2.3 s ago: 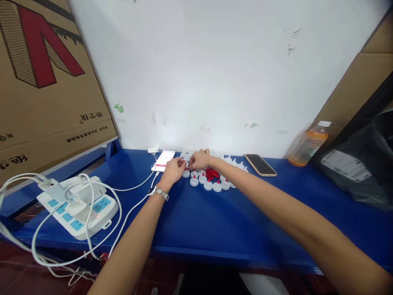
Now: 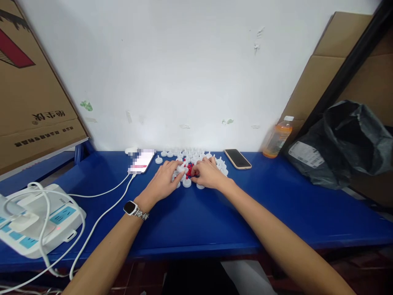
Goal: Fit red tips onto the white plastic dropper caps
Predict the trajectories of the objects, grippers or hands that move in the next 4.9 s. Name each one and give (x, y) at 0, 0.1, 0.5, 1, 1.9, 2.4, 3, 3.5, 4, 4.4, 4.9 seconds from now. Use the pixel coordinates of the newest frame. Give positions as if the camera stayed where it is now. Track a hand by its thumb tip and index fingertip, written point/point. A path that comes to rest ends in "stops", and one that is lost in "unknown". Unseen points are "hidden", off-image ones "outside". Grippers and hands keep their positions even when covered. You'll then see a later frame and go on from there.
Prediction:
white plastic dropper cap: (181, 169) (181, 169) (182, 168) (185, 165) (194, 189) (204, 179) stops
white plastic dropper cap: hidden hidden hidden hidden hidden hidden (186, 154) (183, 169) (185, 171) (187, 173) (191, 175)
small red tip: hidden hidden (189, 165) (188, 159) (195, 184) hidden hidden hidden hidden hidden hidden
left hand: (184, 173)/(184, 166) (184, 172)/(184, 165) (185, 173)/(187, 164) (188, 172)/(188, 155) (189, 179)/(188, 178) (184, 175)/(184, 173) (182, 168)/(182, 163) (186, 172)/(186, 167) (189, 174)/(189, 171) (192, 178)/(193, 170) (196, 181)/(196, 167)
right hand: (192, 178)/(195, 179) (191, 177)/(195, 179) (189, 160)/(189, 163) (188, 159)/(193, 163) (196, 184)/(197, 186) (198, 168)/(199, 167) (188, 149)/(188, 152) (201, 174)/(200, 169) (196, 169)/(196, 170) (194, 170)/(192, 169) (193, 170)/(197, 173)

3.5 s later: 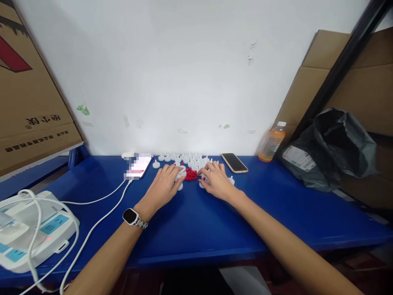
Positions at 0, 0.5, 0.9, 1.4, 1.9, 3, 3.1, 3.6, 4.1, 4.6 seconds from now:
white plastic dropper cap: (182, 174) (183, 176) (186, 178) (190, 180) (185, 160) hidden hidden hidden hidden hidden
white plastic dropper cap: hidden hidden hidden hidden hidden (178, 167) (183, 173) (182, 174) (183, 173) (186, 175)
left hand: (185, 177)/(185, 171) (187, 179)/(187, 175) (191, 182)/(192, 175) (195, 186)/(195, 172) (179, 172)/(177, 161) (181, 173)/(180, 165) (185, 177)/(184, 171) (185, 177)/(184, 173) (185, 177)/(186, 172) (189, 180)/(191, 172)
right hand: (200, 178)/(198, 174) (194, 173)/(194, 175) (192, 175)/(191, 174) (192, 175)/(196, 178) (188, 155)/(189, 157) (181, 159)/(182, 162) (186, 164)/(187, 169) (188, 178)/(191, 178) (193, 166)/(193, 169) (191, 169)/(195, 171)

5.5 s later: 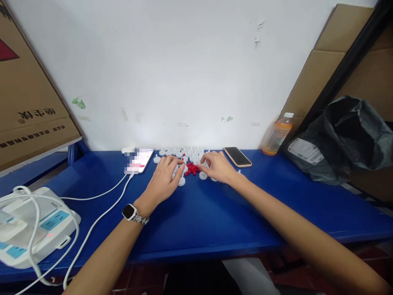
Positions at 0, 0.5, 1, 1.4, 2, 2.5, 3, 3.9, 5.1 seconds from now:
left hand: (184, 167)/(186, 166) (190, 172)/(190, 161) (189, 173)/(189, 169) (188, 173)/(189, 170) (192, 175)/(192, 160) (191, 173)/(190, 157) (189, 171)/(185, 152) (165, 169)/(166, 167) (184, 173)/(184, 169)
right hand: (200, 165)/(202, 165) (192, 159)/(192, 163) (198, 171)/(199, 169) (195, 169)/(196, 171) (193, 163)/(195, 165) (192, 163)/(196, 170) (187, 161)/(192, 169) (178, 156)/(177, 158) (192, 168)/(191, 171)

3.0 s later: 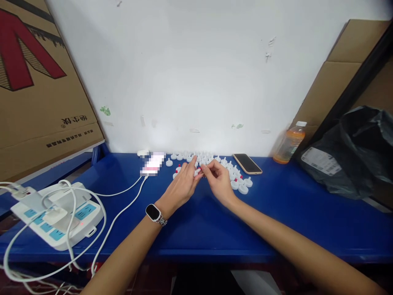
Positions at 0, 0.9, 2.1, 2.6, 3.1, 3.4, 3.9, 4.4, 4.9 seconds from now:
left hand: (202, 175)/(199, 157) (178, 172)/(179, 170) (196, 177)/(196, 173) (195, 177)/(195, 174) (198, 179)/(198, 176) (199, 179)/(198, 176) (199, 179)/(198, 178) stops
right hand: (201, 166)/(204, 173) (190, 160)/(188, 162) (203, 172)/(203, 175) (200, 178)/(202, 179) (206, 179)/(206, 180) (204, 178)/(206, 180) (203, 178)/(206, 177) (205, 168)/(204, 166) (200, 170)/(207, 173)

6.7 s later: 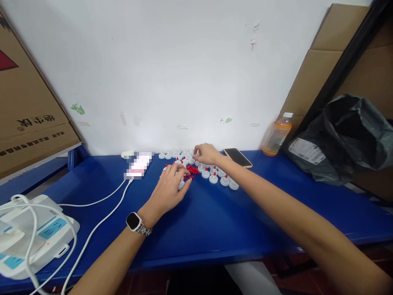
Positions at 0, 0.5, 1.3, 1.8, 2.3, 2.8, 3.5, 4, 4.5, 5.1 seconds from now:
white plastic dropper cap: hidden (184, 167) (183, 173) (188, 175) (187, 174) (191, 158) hidden hidden hidden hidden
left hand: (190, 180)/(191, 176) (187, 174)/(186, 163) (187, 178)/(187, 173) (193, 180)/(190, 175) (192, 178)/(191, 170) (183, 174)/(183, 167) (182, 175)/(183, 171) (188, 177)/(186, 168) (185, 176)/(184, 170) (189, 178)/(191, 166)
right hand: (194, 157)/(194, 155) (189, 159)/(190, 163) (193, 169)/(192, 168) (191, 166)/(195, 169) (189, 166)/(193, 172) (194, 154)/(193, 154) (187, 153)/(188, 153) (189, 164)/(189, 172) (191, 178)/(192, 179) (190, 166)/(192, 169)

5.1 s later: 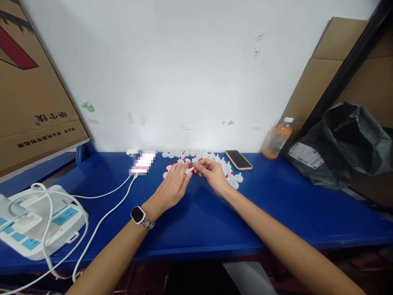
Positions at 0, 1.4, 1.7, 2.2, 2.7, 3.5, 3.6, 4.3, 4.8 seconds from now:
white plastic dropper cap: hidden hidden (180, 153) (182, 170) (183, 171) (189, 173) (190, 174) (183, 153) hidden
left hand: (192, 175)/(194, 164) (180, 176)/(180, 179) (181, 174)/(180, 173) (184, 173)/(184, 168) (184, 175)/(184, 170) (192, 178)/(191, 178) (193, 178)/(192, 177) (180, 173)/(180, 171) (179, 173)/(178, 172)
right hand: (194, 164)/(195, 167) (183, 152)/(186, 151) (182, 149)/(182, 150) (188, 170)/(186, 173) (190, 178)/(189, 179) (192, 166)/(195, 169) (192, 166)/(196, 170) (185, 148)/(185, 149) (177, 150)/(179, 149)

